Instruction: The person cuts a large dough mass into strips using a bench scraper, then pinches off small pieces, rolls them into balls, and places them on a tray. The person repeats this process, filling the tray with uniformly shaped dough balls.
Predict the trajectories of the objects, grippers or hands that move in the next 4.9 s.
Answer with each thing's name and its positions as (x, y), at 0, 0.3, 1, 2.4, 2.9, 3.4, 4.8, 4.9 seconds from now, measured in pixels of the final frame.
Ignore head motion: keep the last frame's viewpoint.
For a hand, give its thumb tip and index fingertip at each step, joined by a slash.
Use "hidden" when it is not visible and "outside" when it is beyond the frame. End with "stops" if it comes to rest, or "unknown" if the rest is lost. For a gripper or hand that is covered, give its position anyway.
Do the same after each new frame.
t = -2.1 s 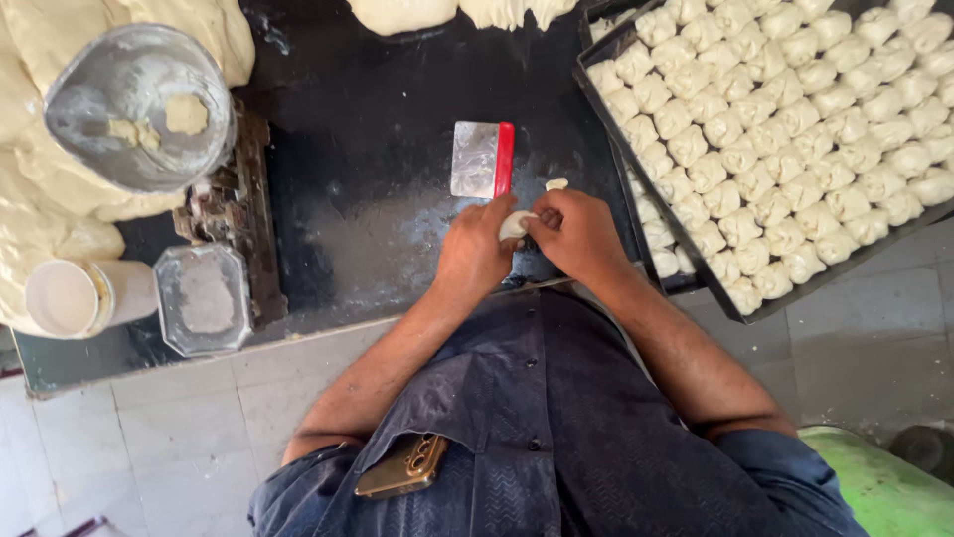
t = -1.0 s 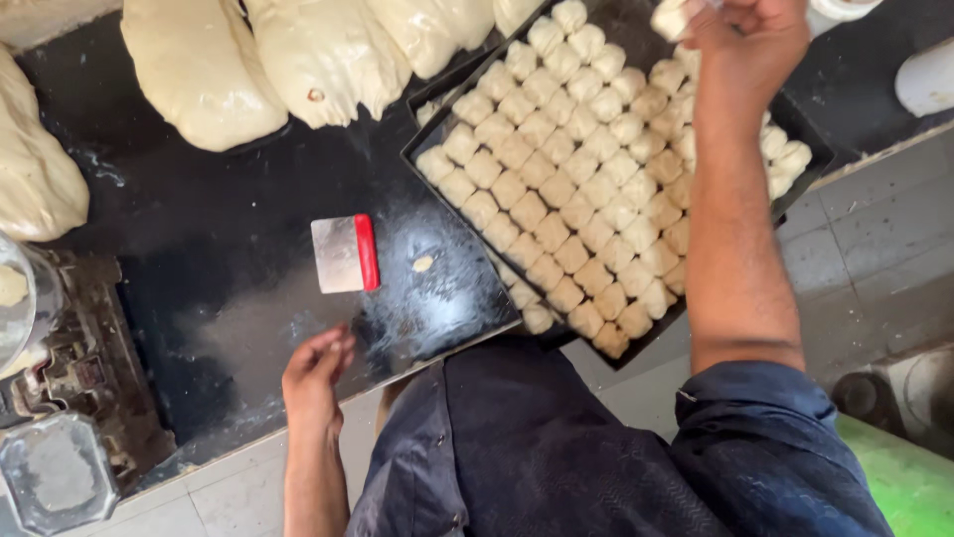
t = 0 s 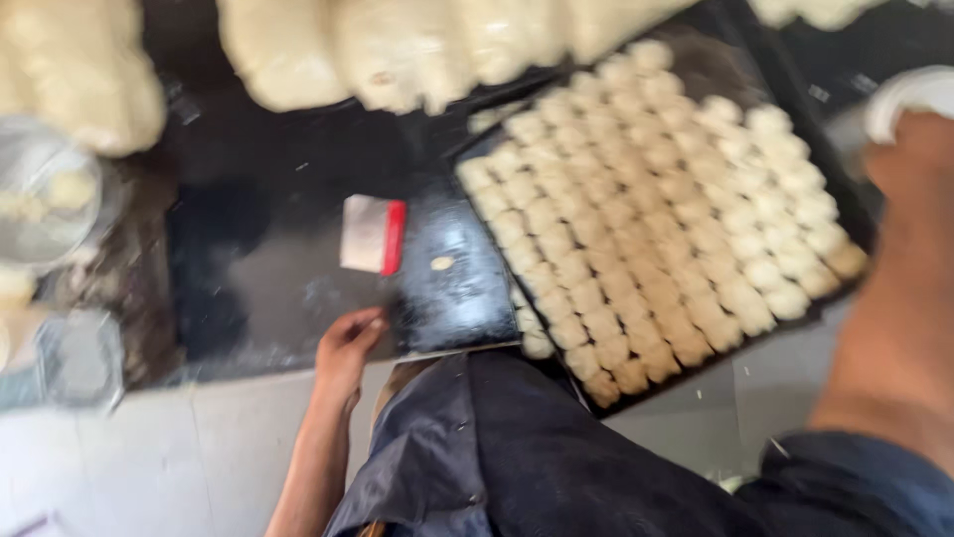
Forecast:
red-handled metal bench scraper: (373, 236) (347, 264) (242, 339) outside stops
white plastic cup of oil: outside outside outside outside (107, 461) (138, 533) outside outside
large dough slab: outside outside outside outside outside (18, 477) outside outside
left hand: (377, 324)/(378, 313) (393, 316)/(386, 303) (329, 326)/(313, 298) (250, 446)/(246, 440) (198, 385)/(176, 373) (260, 408)/(256, 399) outside outside
right hand: (892, 137)/(910, 136) (818, 171)/(830, 171) (490, 185)/(491, 170) (458, 265)/(464, 237) (225, 371)/(216, 340) (310, 372)/(304, 338) outside outside

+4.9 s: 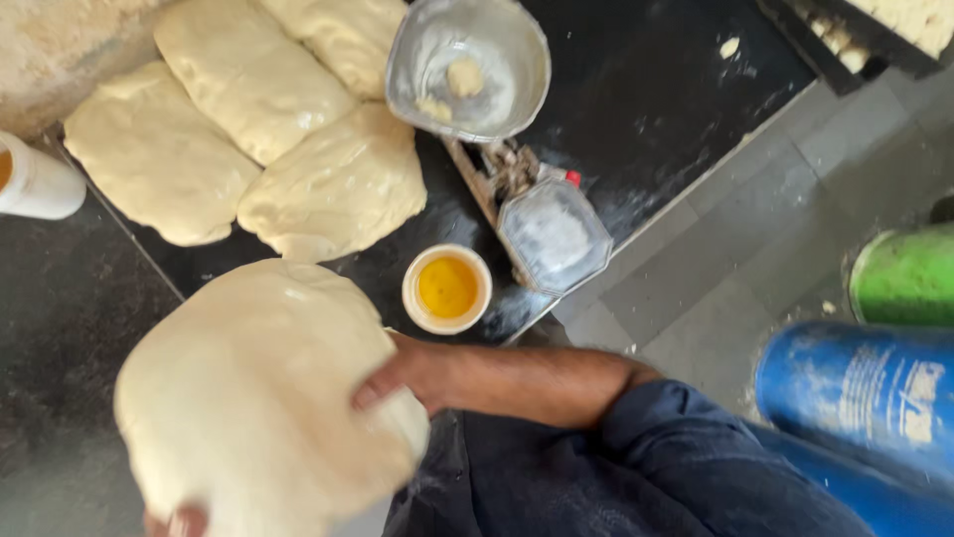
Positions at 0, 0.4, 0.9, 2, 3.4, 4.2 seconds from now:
red-handled metal bench scraper: (567, 163) (567, 163) (567, 163) (567, 163) (469, 7) (522, 80)
large dough slab: (268, 406) (488, 361) outside outside outside outside
left hand: (157, 492)/(144, 395) (395, 356)/(328, 257) outside (599, 34)/outside (488, 95)/(447, 57) (521, 187)/(509, 118)
right hand: (366, 403)/(308, 358) (708, 449)/(605, 356) (749, 38)/outside (608, 4)/outside (498, 15)/outside (706, 90)/(705, 39)

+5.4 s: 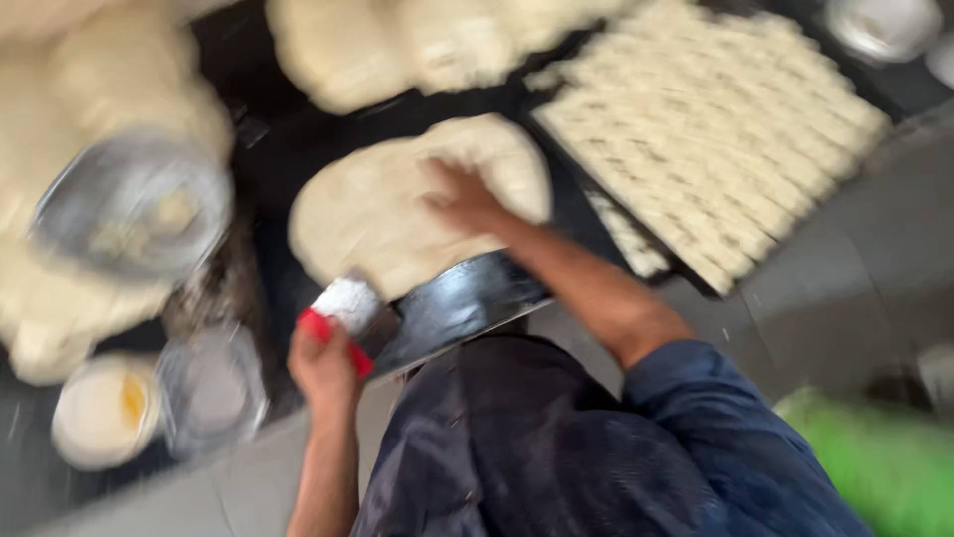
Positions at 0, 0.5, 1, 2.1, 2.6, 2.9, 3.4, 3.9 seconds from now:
red-handled metal bench scraper: (347, 321) (520, 249) (529, 232) (391, 178) (420, 206) (416, 217) (406, 124) (427, 173)
left hand: (342, 317)/(327, 306) (470, 263)/(473, 239) (425, 298)/(400, 252) (307, 448)/(293, 427) (321, 422)/(312, 396) (344, 408)/(334, 383) (340, 397)/(328, 375) (338, 392)/(331, 366)
right hand: (415, 231)/(422, 168) (520, 261)/(519, 227) (526, 233)/(527, 220) (384, 169)/(401, 140) (428, 213)/(438, 184) (429, 226)/(436, 199) (421, 137)/(427, 100) (435, 167)/(440, 138)

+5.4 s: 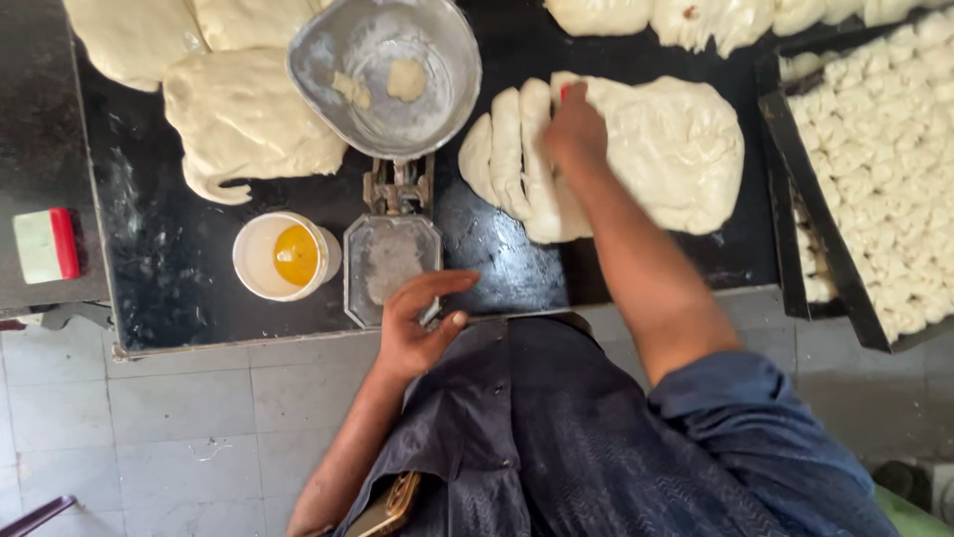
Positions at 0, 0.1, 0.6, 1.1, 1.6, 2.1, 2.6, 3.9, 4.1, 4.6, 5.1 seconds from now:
red-handled metal bench scraper: (560, 122) (562, 142) (553, 220) (576, 63) (593, 186) (599, 200) (624, 55) (649, 60) (640, 50) (639, 183) (658, 145)
left hand: (462, 316)/(463, 286) (468, 316)/(471, 287) (461, 321)/(465, 290) (475, 315)/(472, 286) (509, 326)/(516, 294) (511, 317)/(514, 286) (505, 303)/(504, 275) (520, 270)/(520, 240) (516, 277)/(517, 246) (534, 283)/(538, 254) (511, 285)/(511, 255)
right hand: (559, 132)/(575, 110) (556, 145)/(569, 124) (557, 198)/(568, 175) (572, 67)/(593, 36) (594, 143)/(610, 120) (588, 195)/(610, 169) (609, 72)/(629, 41) (633, 72)/(665, 36) (622, 97)/(642, 62) (631, 165)/(645, 142) (645, 148)/(671, 122)

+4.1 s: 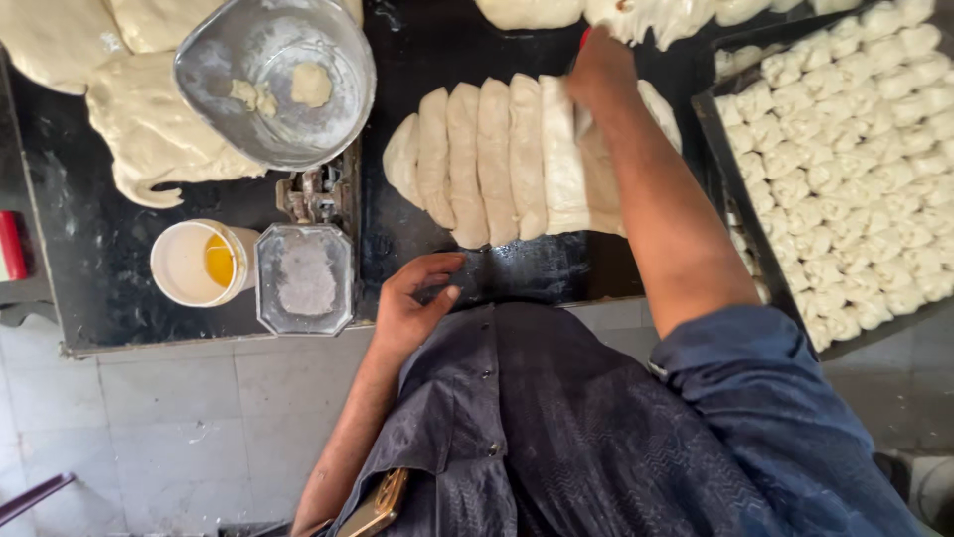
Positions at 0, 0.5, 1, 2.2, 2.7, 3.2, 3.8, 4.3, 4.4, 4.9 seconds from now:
red-handled metal bench scraper: (581, 63) (585, 200) (601, 161) (635, 171) (702, 32) (660, 107) (661, 222) (580, 162) stops
long dough strip: (465, 164) (465, 164) (465, 164) (465, 164) (465, 164) (465, 164) (465, 164) (465, 164) (465, 164) (440, 209)
left hand: (454, 298)/(455, 267) (474, 304)/(478, 275) (453, 306)/(454, 274) (484, 291)/(489, 261) (489, 275)/(490, 246) (487, 269)/(489, 242) (488, 284)/(485, 262) (422, 294)/(423, 283) (420, 282)/(421, 271) (441, 233)/(412, 198)
right hand: (580, 106)/(600, 70) (589, 177)/(604, 153) (602, 159)/(628, 132) (614, 176)/(633, 158) (674, 65)/(709, 28) (649, 113)/(675, 81) (654, 197)/(686, 175) (526, 139)/(533, 104) (452, 134)/(454, 98) (444, 232)/(444, 182)

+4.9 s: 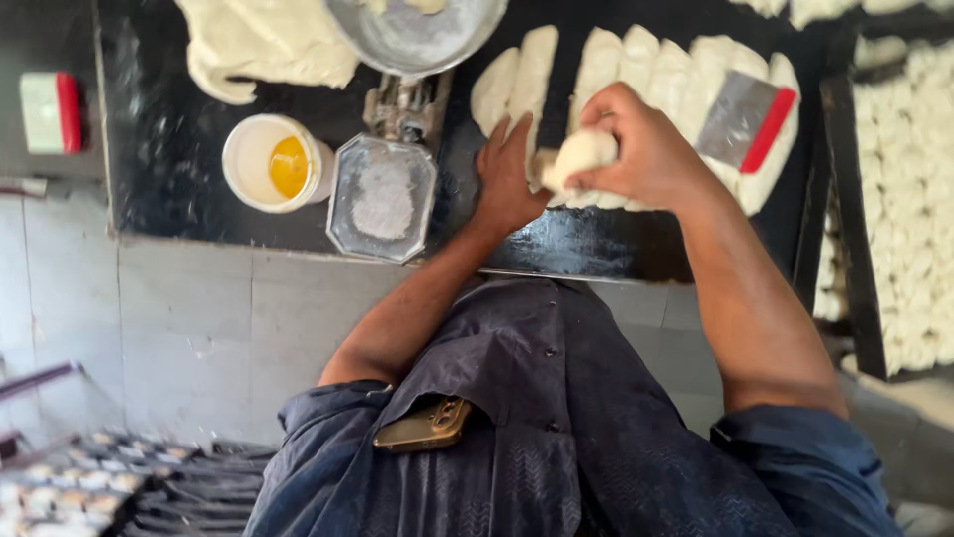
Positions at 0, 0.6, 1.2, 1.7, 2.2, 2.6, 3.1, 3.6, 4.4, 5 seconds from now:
red-handled metal bench scraper: (745, 122) (745, 122) (745, 122) (745, 122) (745, 122) (745, 122) (765, 100) (571, 197) (673, 192) (763, 197)
long dough strip: (577, 158) (645, 226) (634, 238) (662, 237) (699, 241) (702, 220) (667, 199) stops
small cut dough piece: hidden hidden hidden hidden hidden hidden hidden (556, 186) (556, 186) (523, 167)
left hand: (547, 189)/(533, 143) (588, 256)/(586, 225) (552, 256)/(544, 227) (542, 246)/(539, 220) (536, 231)/(550, 208) (497, 263)/(507, 230) (473, 261)/(474, 245) (482, 255)/(478, 242) (488, 219)/(487, 205) (456, 195)/(441, 174)
right hand: (575, 184)/(588, 130) (769, 249)/(773, 227) (665, 273)/(657, 242) (607, 268)/(599, 234) (583, 263)/(566, 234) (549, 231)/(533, 216) (762, 83)/(806, 73) (569, 186)/(578, 156) (657, 181)/(672, 164) (748, 178)/(770, 162)

